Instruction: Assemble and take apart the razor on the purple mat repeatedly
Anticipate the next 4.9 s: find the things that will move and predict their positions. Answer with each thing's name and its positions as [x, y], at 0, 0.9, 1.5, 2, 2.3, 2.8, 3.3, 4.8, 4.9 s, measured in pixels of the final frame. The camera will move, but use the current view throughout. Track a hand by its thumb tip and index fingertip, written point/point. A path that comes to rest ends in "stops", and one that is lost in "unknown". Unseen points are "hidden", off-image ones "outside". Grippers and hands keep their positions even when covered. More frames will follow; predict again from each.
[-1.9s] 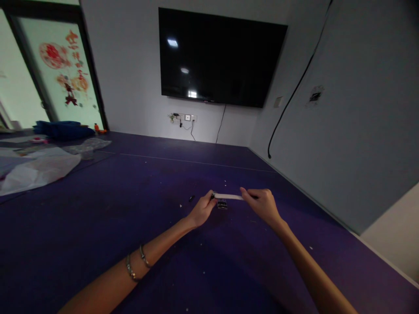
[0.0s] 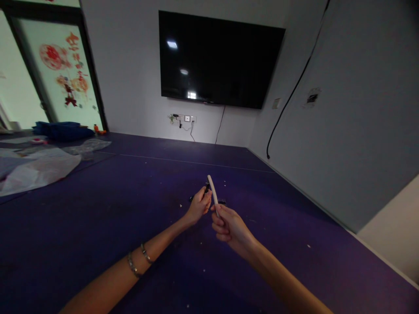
black and silver razor handle: [206, 190] [208, 193] [209, 192] [206, 193] [207, 191] [206, 191] [205, 189] [206, 203] [207, 203]
long white brush: [215, 197] [214, 207] [216, 202] [210, 206] [217, 199] [213, 202] [215, 198] [216, 191] [214, 193]
left hand: [212, 191]/[210, 196] [214, 195]/[213, 198] [215, 194]/[213, 199] [214, 193]/[210, 198] [213, 192]/[210, 197] [213, 193]/[210, 198] [211, 191]/[208, 196] [209, 199]/[212, 204] [209, 200]/[213, 204]
right hand: [216, 208]/[213, 213] [214, 215]/[214, 224] [212, 216]/[212, 225] [208, 219]/[209, 228] [213, 212]/[213, 221] [212, 212]/[212, 220] [213, 206]/[214, 213] [218, 191]/[224, 199] [218, 192]/[223, 200]

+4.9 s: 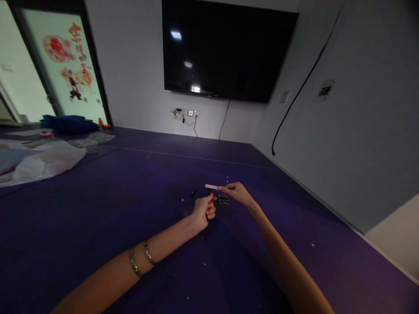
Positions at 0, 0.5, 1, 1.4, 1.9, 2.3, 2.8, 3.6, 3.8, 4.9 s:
black and silver razor handle: [209, 198] [208, 197] [209, 197] [210, 197] [211, 197] [210, 196] [211, 197] [209, 196] [210, 194] [208, 182]
long white brush: [217, 188] [218, 185] [221, 188] [222, 185] [224, 189] [222, 187] [220, 187] [223, 188] [227, 184] [217, 217]
left hand: [212, 195]/[215, 199] [211, 194]/[215, 199] [212, 195]/[216, 199] [212, 194]/[216, 199] [214, 195]/[217, 199] [214, 195]/[217, 199] [214, 196]/[217, 199] [214, 194]/[216, 198] [215, 191]/[217, 195] [215, 179]/[216, 183]
right hand: [220, 187]/[225, 195] [221, 186]/[227, 195] [223, 187]/[230, 196] [224, 186]/[230, 195] [226, 188]/[234, 197] [225, 187]/[233, 196] [223, 187]/[230, 196] [225, 188]/[233, 197] [230, 185]/[233, 193] [218, 208]/[220, 210]

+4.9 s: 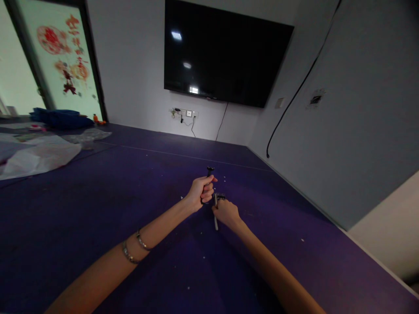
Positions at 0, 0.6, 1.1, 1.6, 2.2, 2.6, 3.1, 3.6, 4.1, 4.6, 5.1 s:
black and silver razor handle: [208, 180] [208, 180] [209, 180] [208, 182] [207, 185] [214, 189] [216, 191] stops
black razor cartridge: hidden hidden [220, 197] [222, 191] [222, 187] [220, 184] stops
left hand: [214, 177]/[216, 181] [213, 179]/[215, 183] [213, 181]/[215, 185] [213, 182]/[215, 187] [210, 180]/[214, 186] [219, 191]/[218, 191] [222, 196]/[219, 196] stops
right hand: [215, 206]/[218, 208] [222, 197]/[225, 202] [223, 197]/[220, 197] [225, 193]/[221, 192] [227, 190]/[220, 187] [225, 185]/[219, 183] [224, 182]/[217, 181] [225, 182]/[217, 181] stops

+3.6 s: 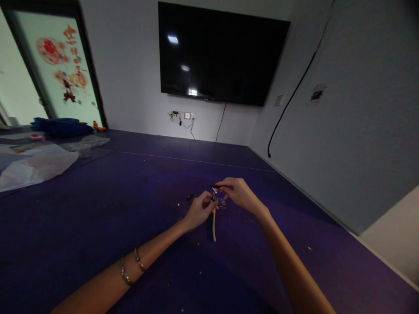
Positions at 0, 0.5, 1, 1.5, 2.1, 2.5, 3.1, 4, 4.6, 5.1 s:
black and silver razor handle: [213, 198] [214, 198] [214, 198] [214, 199] [214, 197] [205, 190] [203, 188] [207, 214] stops
black razor cartridge: [215, 187] [215, 187] [215, 187] [215, 187] [215, 185] [209, 175] [210, 167] [209, 201] stops
left hand: [219, 203]/[216, 202] [218, 203]/[215, 202] [219, 203]/[216, 203] [219, 203]/[215, 204] [218, 200]/[216, 200] [208, 186]/[211, 186] [207, 179]/[214, 180] [179, 169]/[185, 170] [184, 173]/[187, 174] [186, 196]/[187, 188]
right hand: [222, 188]/[214, 187] [222, 188]/[214, 188] [224, 189]/[214, 189] [224, 189]/[215, 190] [223, 188]/[214, 187] [225, 182]/[221, 179] [204, 191]/[204, 198] [206, 212]/[211, 212] [214, 203]/[218, 206] [238, 201]/[236, 199]

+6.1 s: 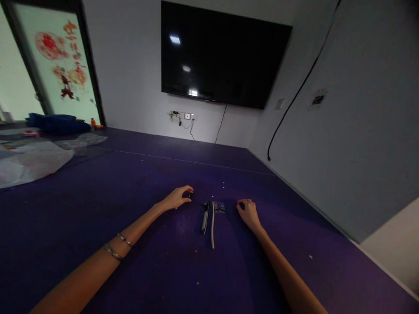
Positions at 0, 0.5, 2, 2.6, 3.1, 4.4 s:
black razor cartridge: [190, 196] [210, 198] [213, 200] [218, 200] [222, 204] [220, 207]
left hand: [191, 200]/[195, 192] [211, 205]/[214, 193] [209, 201]/[212, 200] [211, 205]/[214, 195] [215, 210]/[218, 201] [217, 212]/[220, 204]
right hand: [239, 205]/[237, 204] [222, 198]/[220, 197] [218, 204]/[217, 200] [225, 202]/[222, 200] [229, 204]/[226, 203] [226, 208]/[222, 206]

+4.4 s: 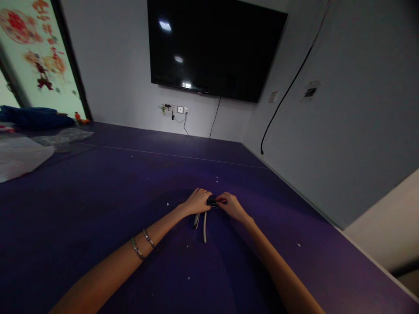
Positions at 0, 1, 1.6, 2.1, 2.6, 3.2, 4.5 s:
black and silver razor handle: [196, 219] [196, 219] [196, 219] [196, 219] [196, 219] [196, 219] [227, 205]
black razor cartridge: hidden hidden [199, 199] [199, 199] [199, 199] [199, 199] [228, 186]
left hand: [210, 206]/[213, 198] [211, 207]/[214, 198] [188, 187]/[188, 182] [176, 193]/[174, 185] [176, 194]/[175, 188] [184, 194]/[182, 195] [211, 213]/[204, 215]
right hand: [218, 202]/[215, 201] [218, 200]/[213, 198] [226, 200]/[223, 195] [226, 200]/[223, 195] [226, 200]/[223, 194] [226, 200]/[223, 195] [227, 199]/[226, 197]

